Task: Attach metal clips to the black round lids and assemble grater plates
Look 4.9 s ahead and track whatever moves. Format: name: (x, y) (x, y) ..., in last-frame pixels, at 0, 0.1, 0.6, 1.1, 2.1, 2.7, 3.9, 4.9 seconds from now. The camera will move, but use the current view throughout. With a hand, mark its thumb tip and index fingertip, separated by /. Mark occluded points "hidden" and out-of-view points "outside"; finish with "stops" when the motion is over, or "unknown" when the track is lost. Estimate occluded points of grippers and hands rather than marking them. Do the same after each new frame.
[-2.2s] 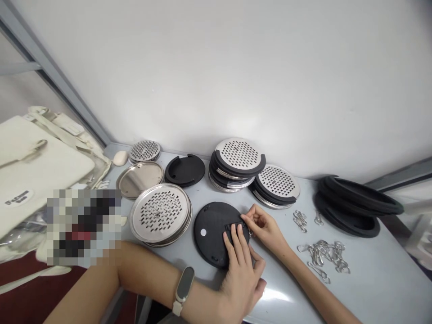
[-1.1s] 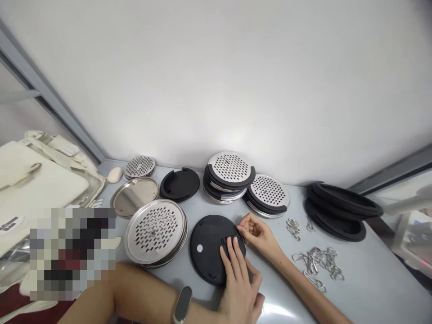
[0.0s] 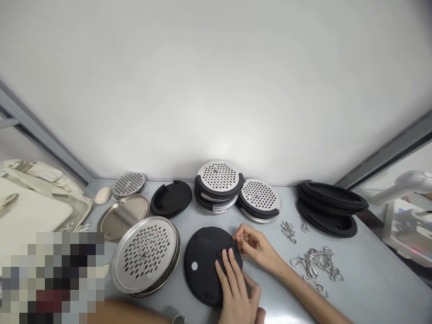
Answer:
small metal clip: (239, 247) (239, 247) (238, 247) (236, 244) (236, 239) (238, 249) (238, 242) (235, 231)
left hand: (264, 304)/(245, 276) (264, 304)/(245, 275) (266, 303)/(245, 277) (263, 300)/(245, 278) (261, 290)/(244, 274) (244, 267)/(246, 276) (253, 282)/(244, 273) (262, 301)/(242, 271)
right hand: (236, 237)/(237, 243) (236, 238)/(236, 243) (236, 244)/(237, 243) (239, 253)/(236, 243) (236, 239)/(236, 237) (233, 238)/(237, 244) (237, 233)/(230, 229) (241, 228)/(235, 225)

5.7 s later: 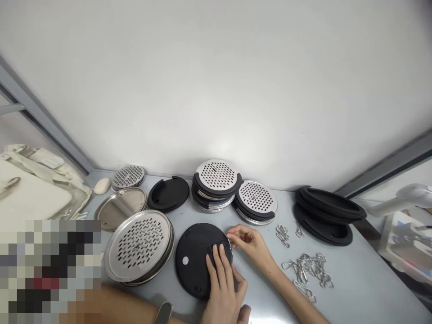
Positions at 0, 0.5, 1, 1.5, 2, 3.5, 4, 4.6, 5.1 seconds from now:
small metal clip: (231, 243) (231, 247) (230, 245) (229, 245) (229, 243) (229, 241) (243, 272) (248, 293) (244, 253)
right hand: (228, 234)/(227, 236) (226, 235)/(227, 235) (225, 235)/(225, 238) (227, 237)/(225, 238) (229, 239)/(225, 240) (229, 246)/(227, 242) (228, 246)/(229, 245) (251, 282)/(249, 262) (247, 246)/(251, 251)

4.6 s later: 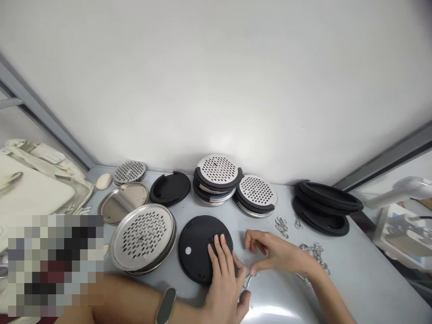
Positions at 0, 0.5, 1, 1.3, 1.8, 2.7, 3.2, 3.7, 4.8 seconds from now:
small metal clip: (248, 281) (244, 244) (251, 220) (246, 224) (246, 224) (239, 229) (241, 224) (235, 233) (228, 229)
right hand: (251, 270)/(249, 252) (248, 236)/(251, 241) (247, 217)/(248, 223) (240, 228)/(245, 221) (242, 225)/(243, 220) (237, 225)/(238, 226) (239, 226)/(247, 237) (239, 226)/(239, 228) (231, 227)/(232, 233)

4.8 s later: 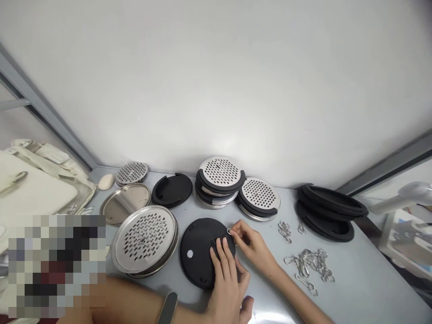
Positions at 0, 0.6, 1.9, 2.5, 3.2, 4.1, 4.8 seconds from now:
right hand: (233, 231)/(234, 237) (232, 235)/(226, 230) (232, 239)/(226, 232) stops

